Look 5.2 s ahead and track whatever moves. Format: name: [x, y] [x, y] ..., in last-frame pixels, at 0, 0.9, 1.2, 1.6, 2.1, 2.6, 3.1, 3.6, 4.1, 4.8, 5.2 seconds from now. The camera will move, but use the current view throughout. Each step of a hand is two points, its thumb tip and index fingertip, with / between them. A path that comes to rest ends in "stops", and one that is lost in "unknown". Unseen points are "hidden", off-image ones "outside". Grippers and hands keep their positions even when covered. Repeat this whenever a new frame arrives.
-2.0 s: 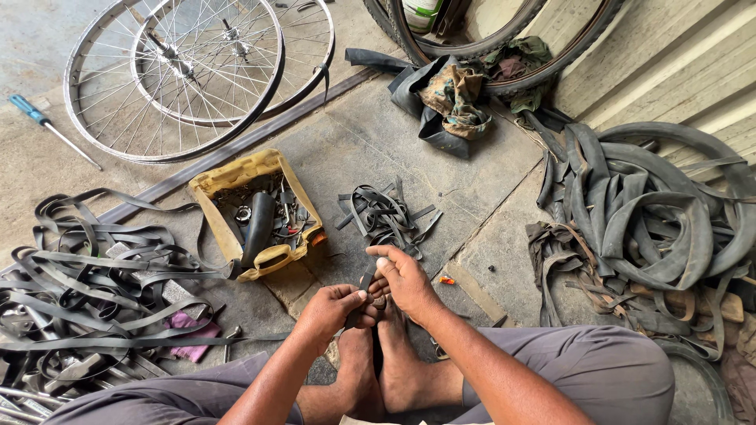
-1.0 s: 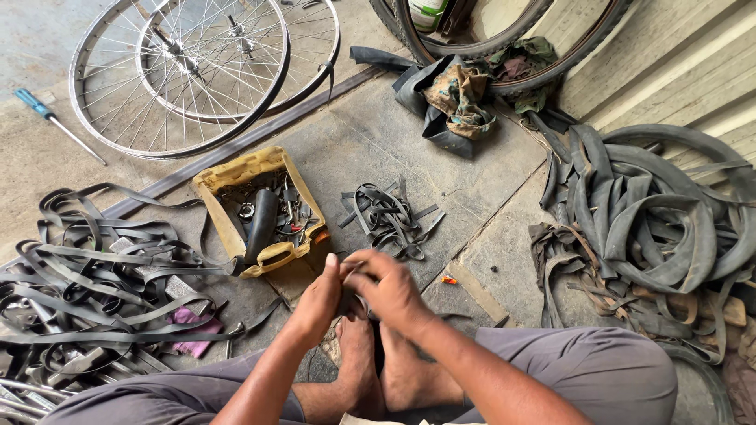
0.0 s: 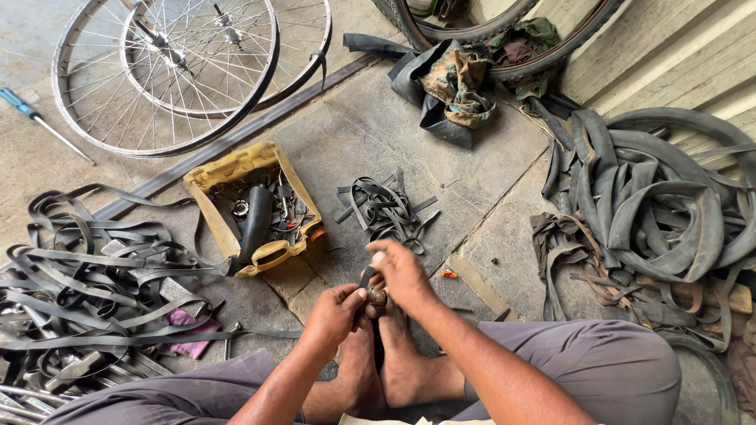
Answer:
dark sanding block with wooden core: [377, 297] [397, 267] [434, 266] [421, 288] [405, 332] [422, 277] [402, 318] [399, 361] [401, 355] [420, 288] [421, 284]
long black rubber strip: [365, 277] [317, 262] [334, 287] [347, 279] [364, 297] [380, 291] [371, 296] [365, 305] [369, 310] [384, 304] [385, 307]
left hand: [363, 291]/[375, 299] [317, 273]/[314, 249] [336, 276]/[341, 254] [346, 287]/[354, 277] [366, 305]/[367, 299] [379, 305]/[383, 293] [368, 310]/[372, 303] [369, 313]/[373, 308] [375, 319]/[383, 307] [380, 319]/[388, 306] [382, 318]/[386, 311]
right hand: [379, 257]/[370, 248] [410, 273]/[421, 258] [451, 285]/[436, 257] [432, 284]/[399, 280] [389, 318]/[405, 259] [423, 265]/[429, 239] [399, 293]/[412, 261] [386, 331]/[403, 276] [389, 332]/[401, 280] [417, 270]/[431, 239] [414, 256]/[437, 222]

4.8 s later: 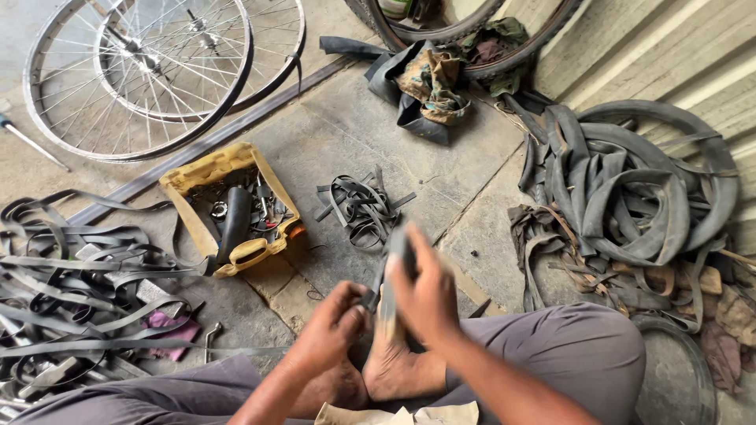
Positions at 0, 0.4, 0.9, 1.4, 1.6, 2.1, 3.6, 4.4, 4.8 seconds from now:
dark sanding block with wooden core: [396, 277] [395, 272] [387, 312] [383, 343] [392, 273] [415, 263] [372, 336] [399, 275] [402, 258]
long black rubber strip: [367, 299] [367, 301] [364, 300] [359, 307] [373, 310] [378, 315] [351, 299] [367, 290] [370, 297]
left hand: [363, 313]/[371, 300] [365, 312]/[369, 304] [359, 309]/[361, 305] [361, 315]/[369, 306] [372, 322]/[377, 314] [376, 323]/[385, 307] [359, 301]/[361, 296] [364, 302]/[368, 296] [365, 309]/[370, 304]
right hand: [396, 263]/[410, 235] [392, 249]/[413, 218] [384, 292]/[397, 259] [376, 327]/[388, 277] [388, 255]/[405, 227] [410, 243]/[427, 217] [362, 311]/[381, 260] [398, 266]/[416, 234] [395, 243]/[418, 212]

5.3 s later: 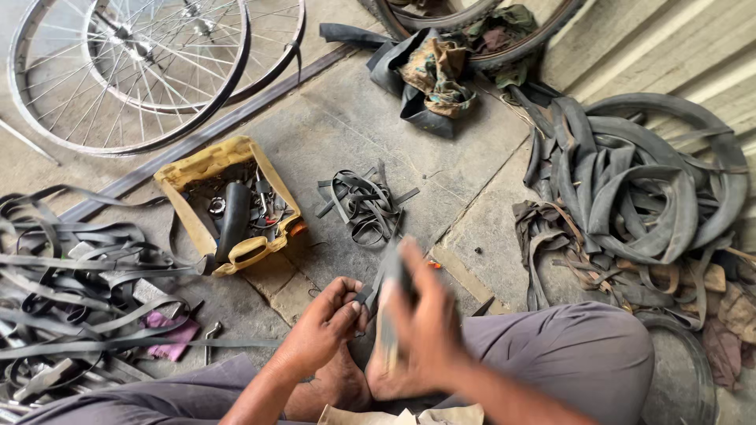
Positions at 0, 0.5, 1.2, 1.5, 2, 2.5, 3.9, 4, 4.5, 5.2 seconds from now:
dark sanding block with wooden core: [395, 305] [384, 335] [414, 255] [402, 291] [397, 277] [389, 308] [393, 311] [382, 333] [386, 272] hidden
long black rubber strip: [364, 294] [357, 293] [376, 307] [370, 293] [371, 297] [362, 287] [367, 291] [360, 302] [233, 254] [355, 308]
left hand: [358, 307]/[366, 298] [361, 305]/[371, 294] [376, 313]/[381, 305] [365, 304]/[371, 291] [368, 305]/[373, 304] [358, 298]/[360, 293] [362, 305]/[372, 295] [364, 310]/[373, 298] [268, 259]/[266, 248] [350, 313]/[356, 311]
right hand: [395, 287]/[409, 250] [385, 309]/[400, 262] [413, 236]/[433, 204] [383, 286]/[386, 242] [381, 283]/[382, 246] [377, 299]/[404, 248] [392, 292]/[408, 247] [379, 301]/[391, 254] [384, 290]/[386, 252] [353, 314]/[355, 298]

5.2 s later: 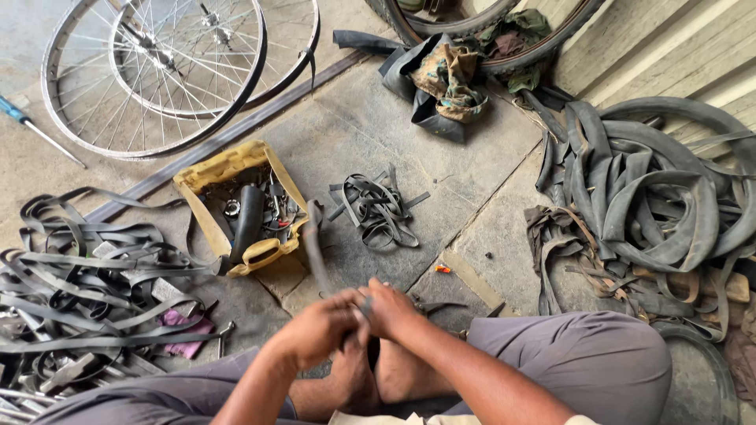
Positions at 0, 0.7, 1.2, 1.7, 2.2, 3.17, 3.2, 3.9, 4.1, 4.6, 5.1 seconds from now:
long black rubber strip: [363, 307] [347, 279] [368, 267] [350, 290] [343, 257] [339, 262] stops
small glue tube: [442, 269] [442, 269] [442, 269] [442, 269] [439, 269] [339, 270] stops
metal pliers: [439, 307] [439, 307] [439, 307] [439, 307] [439, 307] [439, 307] [439, 307] [439, 307] [439, 307] [427, 275] [388, 271]
left hand: [358, 313]/[364, 311] [339, 281]/[345, 279] [351, 296]/[353, 261] [350, 294]/[354, 292] [300, 265]/[302, 263] [336, 273]/[338, 276] stops
right hand: [361, 313]/[363, 297] [365, 286]/[359, 277] [402, 247]/[407, 232] [352, 286]/[358, 287] [445, 278]/[441, 263] [344, 282]/[351, 263] [343, 282]/[350, 266] [377, 267]/[376, 254] [421, 290]/[423, 278] [427, 278]/[439, 273] [399, 297]/[399, 293]

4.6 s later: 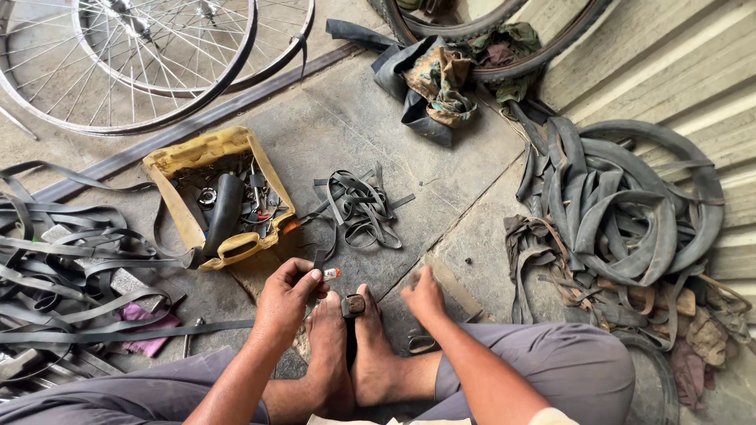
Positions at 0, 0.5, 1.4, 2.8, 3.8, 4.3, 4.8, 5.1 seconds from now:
long black rubber strip: [320, 259] [319, 259] [329, 259] [306, 281] stops
small glue tube: [330, 274] [329, 275] [341, 273] [344, 300] stops
small orange cap: [338, 273] [338, 273] [353, 268] [356, 290] [386, 279] [403, 281] stops
metal pliers: [415, 281] [387, 282] [367, 299] [376, 306] [401, 293] [427, 299] stops
left hand: [317, 271]/[319, 273] [319, 271]/[319, 273] [325, 272]/[329, 274] [347, 302]/[347, 311] stops
right hand: [407, 279]/[418, 274] [381, 299]/[380, 294] [375, 305]/[382, 296] [399, 305]/[400, 299] [405, 303]/[419, 301] [369, 316]/[360, 299] [371, 317]/[355, 296] [375, 311]/[355, 289]

